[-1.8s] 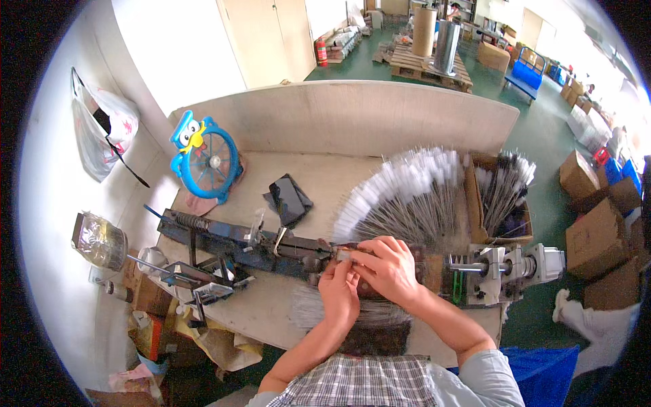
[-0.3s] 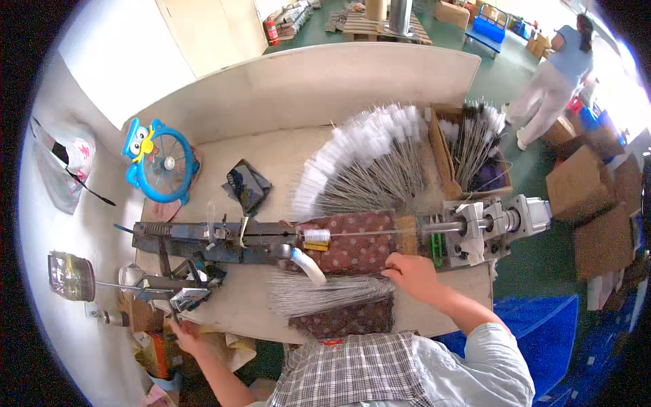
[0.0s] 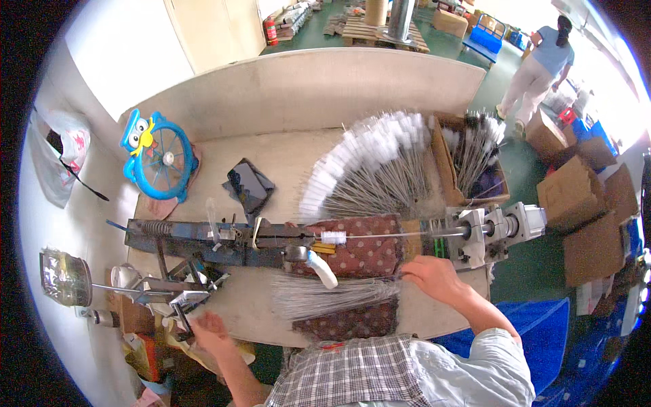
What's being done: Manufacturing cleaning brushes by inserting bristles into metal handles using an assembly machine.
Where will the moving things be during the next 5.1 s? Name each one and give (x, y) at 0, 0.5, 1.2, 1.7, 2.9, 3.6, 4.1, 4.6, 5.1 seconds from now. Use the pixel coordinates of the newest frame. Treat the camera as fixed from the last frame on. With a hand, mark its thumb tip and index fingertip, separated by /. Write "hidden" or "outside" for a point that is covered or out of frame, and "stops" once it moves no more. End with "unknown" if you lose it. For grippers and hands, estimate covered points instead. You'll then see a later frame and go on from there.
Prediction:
small brass bristle clip: (323, 248) (323, 248) (323, 248) (323, 248) hidden (329, 264) (357, 237) (340, 231) (327, 238)
white-wrapped clamp lever: (321, 269) (295, 252) (266, 267) (266, 267) (302, 262) (305, 268) (305, 268) hidden hidden
wire brush stem: hidden (375, 276) (389, 191) (393, 236) (360, 238) (365, 233) stops
tuft of white bristles: hidden hidden hidden hidden hidden hidden (347, 240) (311, 235) (314, 237)
left hand: (190, 318)/(199, 313) (283, 247)/(301, 251) (403, 236)/(405, 229) (343, 272)/(343, 259) (312, 267)/(302, 266) (218, 284)/(223, 284) (347, 244)/(352, 242) (313, 240)/(319, 245) (299, 238)/(326, 242)
right hand: (407, 278)/(406, 271) (414, 278)/(409, 269) (433, 218)/(430, 209) (365, 246)/(366, 239) (321, 252)/(318, 244) (347, 264)/(332, 254) (370, 238)/(366, 227) (355, 232)/(352, 221) (329, 234)/(330, 231)

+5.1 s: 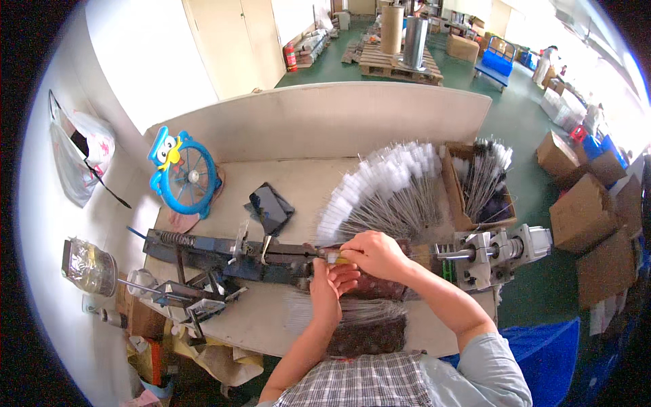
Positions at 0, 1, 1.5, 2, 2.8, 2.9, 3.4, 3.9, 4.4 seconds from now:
left hand: (317, 257)/(342, 262) (332, 262)/(330, 260) (326, 262)/(333, 260) (330, 262)/(331, 262) (322, 260)/(331, 260) (326, 261)/(331, 261) (319, 259)/(332, 253) (319, 269)/(332, 261) (181, 326)/(192, 323)
right hand: (346, 255)/(347, 252) (345, 267)/(340, 251) (350, 265)/(349, 248) (347, 267)/(342, 256) (342, 265)/(338, 249) (344, 263)/(341, 246) (357, 264)/(357, 250) (374, 272)/(371, 263) (380, 300)/(378, 295)

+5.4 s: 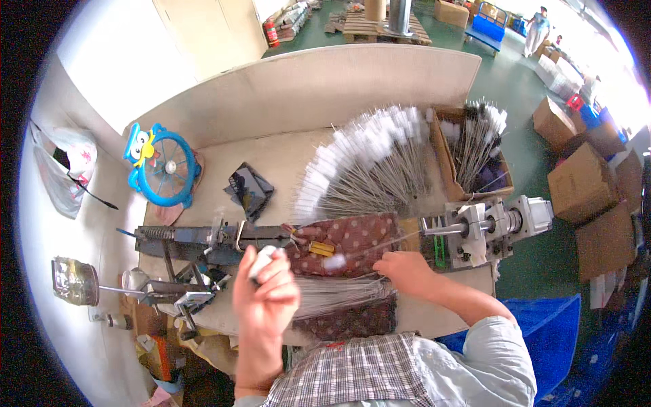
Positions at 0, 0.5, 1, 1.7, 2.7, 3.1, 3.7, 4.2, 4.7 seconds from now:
small brass bristle clip: (321, 248) (321, 248) (321, 248) (321, 248) (317, 250) (329, 256) (346, 265) (357, 242) (307, 234)
white-wrapped clamp lever: (264, 260) (252, 269) (252, 269) (252, 269) (302, 271) (296, 270) (296, 270) (296, 270) hidden
tuft of white bristles: hidden hidden hidden hidden hidden hidden (228, 282) (341, 234) (305, 237)
left hand: (247, 247)/(266, 252) (401, 237)/(405, 224) (380, 231)/(386, 217) (314, 294)/(314, 285) (314, 264)/(311, 259) (284, 271)/(277, 271) (223, 286)/(229, 287) (340, 243)/(346, 242) (304, 242)/(311, 245)
right hand: (388, 276)/(381, 270) (397, 280)/(388, 272) (413, 239)/(414, 236) (358, 247)/(362, 238) (340, 260)/(337, 256) (328, 258)/(316, 246) (350, 263)/(345, 256) (368, 242)/(364, 233) (316, 237)/(316, 228)

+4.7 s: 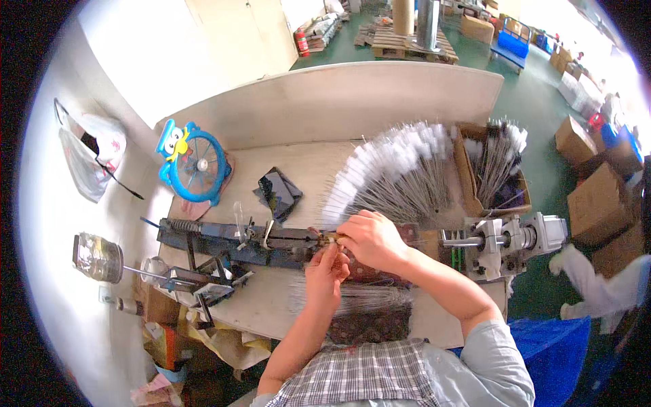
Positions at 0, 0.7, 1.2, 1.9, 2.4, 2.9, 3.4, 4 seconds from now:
small brass bristle clip: (334, 238) (341, 243) (337, 239) (338, 242) (336, 241) (339, 245) (343, 254) (343, 254)
left hand: (330, 245)/(336, 249) (317, 245)/(333, 243) (337, 245)/(337, 240) (325, 246)/(334, 246) (335, 247)/(333, 245) (322, 247)/(334, 243) (326, 269)/(332, 258) (188, 314)/(201, 314)
right hand: (343, 241)/(344, 233) (338, 249)/(338, 232) (358, 250)/(353, 237) (343, 253)/(344, 235) (347, 252)/(343, 240) (367, 254)/(369, 248) (387, 270)/(382, 261) (405, 282)/(404, 277)

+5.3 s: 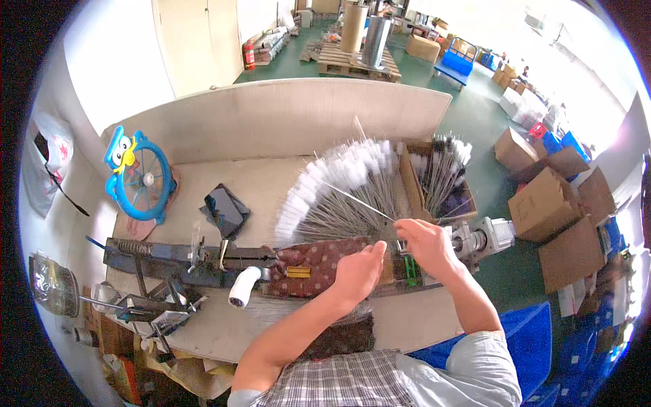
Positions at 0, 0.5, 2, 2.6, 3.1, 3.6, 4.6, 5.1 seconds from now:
small brass bristle clip: (298, 272) (298, 272) (300, 279) (319, 281) (338, 266) (290, 254) stops
wire brush stem: (361, 202) (353, 261) (342, 256) stops
tuft of white bristles: hidden hidden hidden (207, 302) (330, 254) (293, 259) stops
left hand: (378, 259)/(377, 255) (324, 294)/(327, 285) (235, 291)/(237, 291) (213, 308)/(215, 308) (323, 261)/(328, 258) (287, 265)/(293, 266) stops
right hand: (408, 233)/(401, 225) (340, 272)/(338, 264) (310, 282)/(307, 278) (335, 282)/(321, 274) (349, 266)/(344, 256) (302, 258)/(300, 252) (305, 270)/(298, 257) (307, 269)/(299, 256)

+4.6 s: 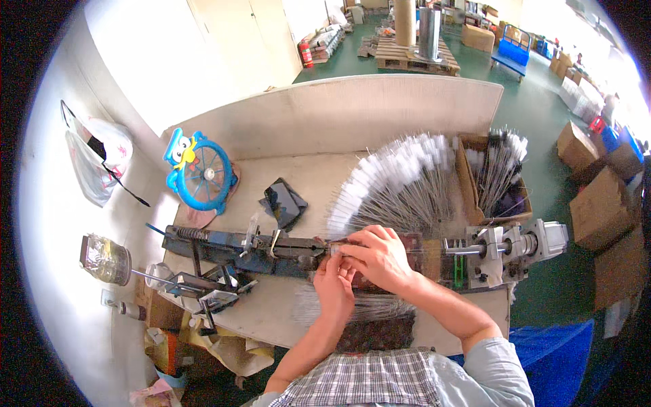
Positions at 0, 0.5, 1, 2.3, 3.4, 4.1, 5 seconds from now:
small brass bristle clip: (340, 248) (341, 249) (344, 250) (345, 253) (351, 263) stops
white-wrapped clamp lever: (331, 278) (331, 278) (331, 278) (331, 278) (331, 278) (349, 280) (295, 273)
tuft of white bristles: (336, 249) (336, 250) (339, 251) (349, 253) (349, 253) (349, 253) hidden
left hand: (338, 255)/(338, 254) (335, 255)/(339, 255) (340, 255)/(342, 256) (309, 259)/(339, 251) (201, 321)/(209, 321) (352, 270)/(358, 274) (424, 252)/(426, 244)
right hand: (351, 263)/(345, 249) (353, 261)/(347, 248) (358, 261)/(354, 249) (375, 264)/(370, 257) (406, 312)/(409, 309) (412, 292)/(413, 287) (451, 240)/(446, 229)

